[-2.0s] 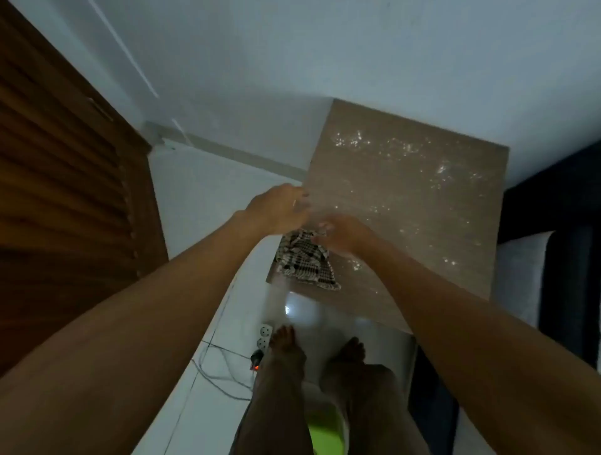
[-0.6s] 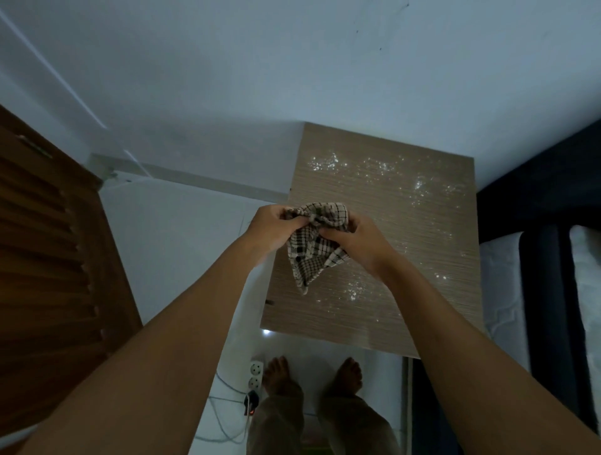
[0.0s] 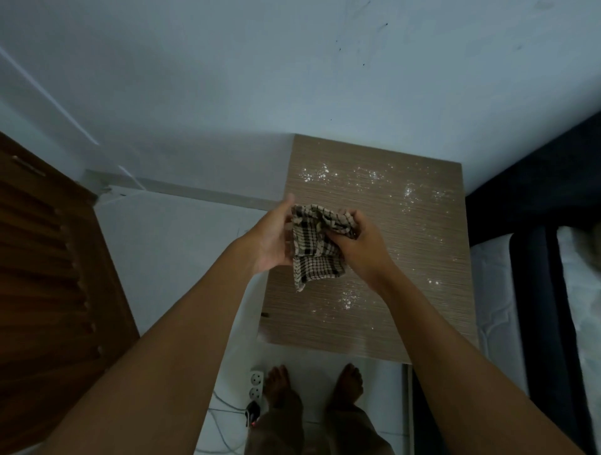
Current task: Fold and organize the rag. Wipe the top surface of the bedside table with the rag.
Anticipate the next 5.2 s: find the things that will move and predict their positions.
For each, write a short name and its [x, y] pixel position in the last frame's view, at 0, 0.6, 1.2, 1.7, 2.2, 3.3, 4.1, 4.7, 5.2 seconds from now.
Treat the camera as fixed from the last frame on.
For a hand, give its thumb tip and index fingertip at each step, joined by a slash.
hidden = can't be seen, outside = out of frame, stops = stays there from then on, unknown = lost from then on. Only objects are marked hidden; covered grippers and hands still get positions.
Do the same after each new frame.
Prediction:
checkered cloth rag: [317, 243] [327, 233] [337, 225] [342, 227] [351, 217] [361, 151] [307, 153] [309, 242] [314, 134]
left hand: [295, 196]/[315, 221] [323, 218]/[320, 226] [332, 215]/[327, 207] [323, 215]/[334, 215] [332, 209]/[331, 201] [300, 182]/[289, 179] [290, 202]/[286, 198] stops
right hand: [329, 228]/[331, 221] [355, 193]/[347, 200] [343, 215]/[339, 211] [356, 226]/[348, 224] [374, 193]/[360, 188] [361, 157]/[362, 152] [309, 165]/[303, 149] [321, 253]/[303, 240] [323, 144]/[315, 127]

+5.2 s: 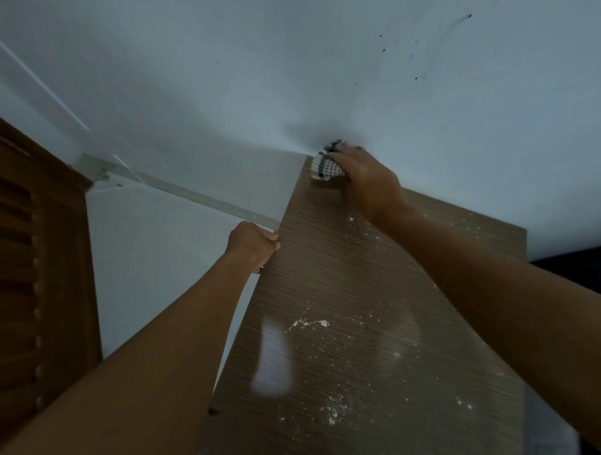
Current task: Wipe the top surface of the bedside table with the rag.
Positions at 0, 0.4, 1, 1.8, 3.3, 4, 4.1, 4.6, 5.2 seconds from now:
checkered cloth rag: [329, 163] [334, 186] [343, 238] [333, 178] [430, 205] [360, 342] [376, 308] [375, 200] [345, 356]
left hand: [282, 244]/[281, 238] [282, 241]/[282, 239] [283, 243]/[281, 240] [282, 241]/[280, 238] [336, 256]/[326, 225] [328, 257]/[326, 224] stops
right hand: [339, 178]/[333, 153] [349, 198]/[327, 179] [363, 249]/[345, 223] [343, 188]/[336, 167] [432, 223]/[430, 198] [376, 361]/[352, 332] [397, 321]/[376, 290] [388, 216]/[373, 194] [352, 376]/[336, 350]

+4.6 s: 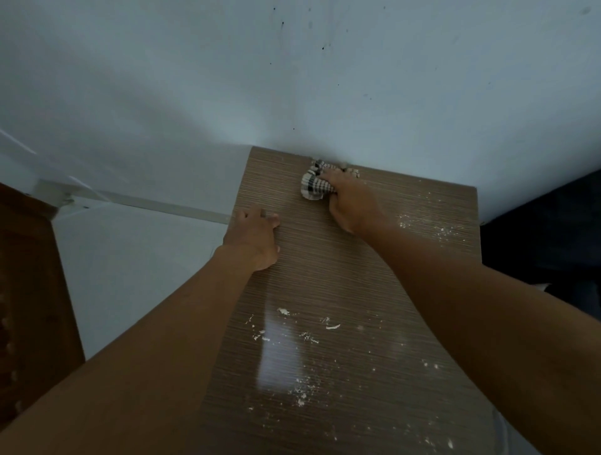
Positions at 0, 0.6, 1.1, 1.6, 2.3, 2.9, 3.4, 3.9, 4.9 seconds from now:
checkered cloth rag: [322, 180] [307, 337] [432, 228] [430, 192] [390, 320] [425, 184] [363, 222] [369, 350] [444, 238]
left hand: [281, 243]/[279, 210] [282, 243]/[278, 212] [357, 260]/[339, 218] [356, 265]/[348, 213] [346, 268]/[347, 215] [346, 266]/[347, 213] [345, 268]/[338, 214] [347, 268]/[337, 221] [392, 287]/[380, 229]
right hand: [336, 193]/[320, 175] [314, 355]/[298, 333] [450, 246]/[438, 221] [432, 209]/[428, 183] [411, 332]/[390, 305] [432, 196]/[431, 177] [376, 238]/[359, 218] [390, 357]/[362, 333] [454, 257]/[440, 234]

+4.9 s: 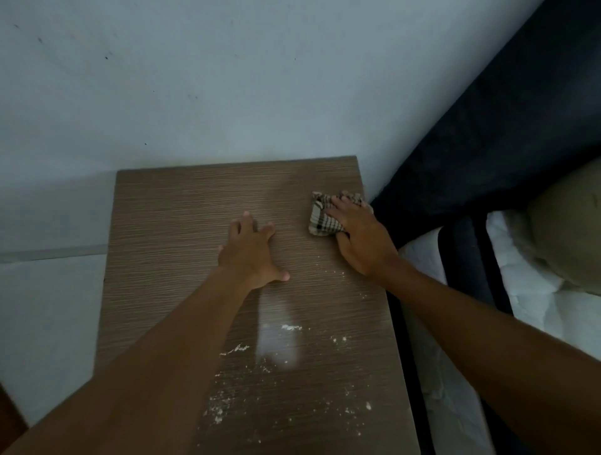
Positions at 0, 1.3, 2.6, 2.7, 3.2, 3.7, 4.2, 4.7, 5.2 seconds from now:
checkered cloth rag: [331, 214] [348, 316] [307, 280] [287, 311] [256, 304] [277, 213] [201, 385] [181, 180] [140, 203]
left hand: [291, 276]/[272, 221] [286, 274]/[272, 219] [187, 291]/[173, 262] [188, 292]/[174, 262] [183, 303]/[176, 263] [185, 303]/[180, 264] [169, 303]/[179, 265] [146, 291]/[124, 268] [139, 295]/[110, 264]
right hand: [341, 230]/[329, 210] [351, 344]/[350, 308] [314, 305]/[314, 269] [293, 337]/[293, 297] [275, 318]/[265, 282] [284, 235]/[284, 203] [216, 403]/[200, 374] [199, 184]/[184, 173] [159, 215]/[140, 193]

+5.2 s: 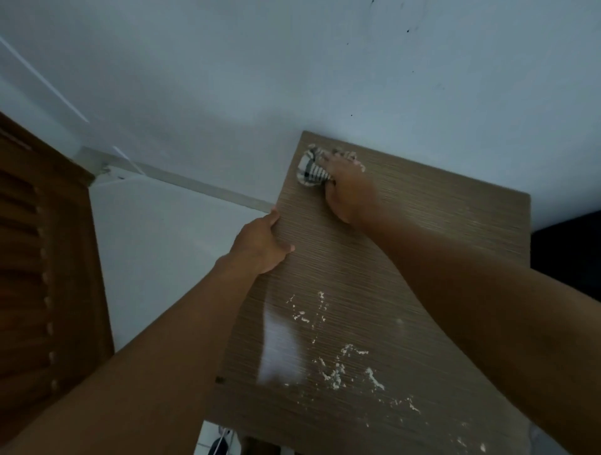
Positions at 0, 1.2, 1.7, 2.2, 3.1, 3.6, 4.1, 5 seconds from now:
checkered cloth rag: [319, 165] [283, 305] [305, 424] [433, 296] [351, 411] [327, 332] [367, 396] [381, 441]
left hand: [295, 244]/[275, 207] [257, 296]/[248, 273] [270, 319]/[246, 278] [304, 334]/[263, 287] [299, 336]/[265, 284] [297, 335]/[266, 283] [295, 336]/[280, 289] [325, 353]/[316, 297]
right hand: [332, 181]/[322, 156] [292, 325]/[282, 298] [325, 433]/[307, 402] [450, 321]/[448, 290] [378, 434]/[363, 386] [337, 359]/[325, 321] [391, 413]/[379, 379] outside/[374, 432]

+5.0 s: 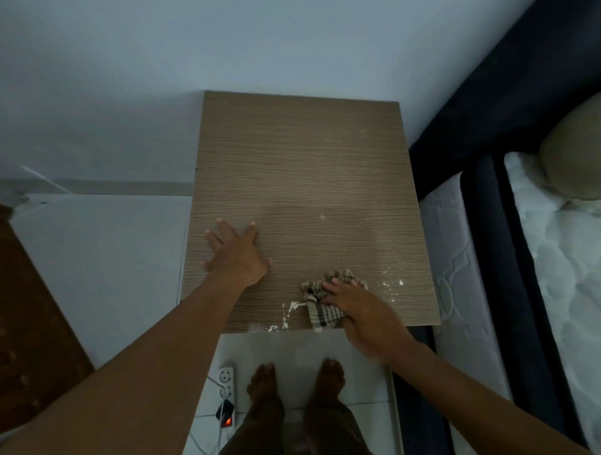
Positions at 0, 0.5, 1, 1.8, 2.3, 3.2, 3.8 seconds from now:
checkered cloth rag: [327, 300] [420, 244] [392, 278] [328, 288] [324, 284] [259, 315] [256, 298]
left hand: [271, 258]/[253, 220] [286, 260]/[264, 223] [282, 259]/[265, 221] [256, 246]/[251, 226] [226, 276]/[193, 249] [202, 280]/[197, 247] [198, 278]/[199, 247]
right hand: [343, 314]/[321, 299] [438, 258]/[434, 231] [399, 302]/[390, 271] [340, 309]/[341, 273] [322, 309]/[333, 274] [272, 333]/[258, 309] [278, 304]/[260, 280]

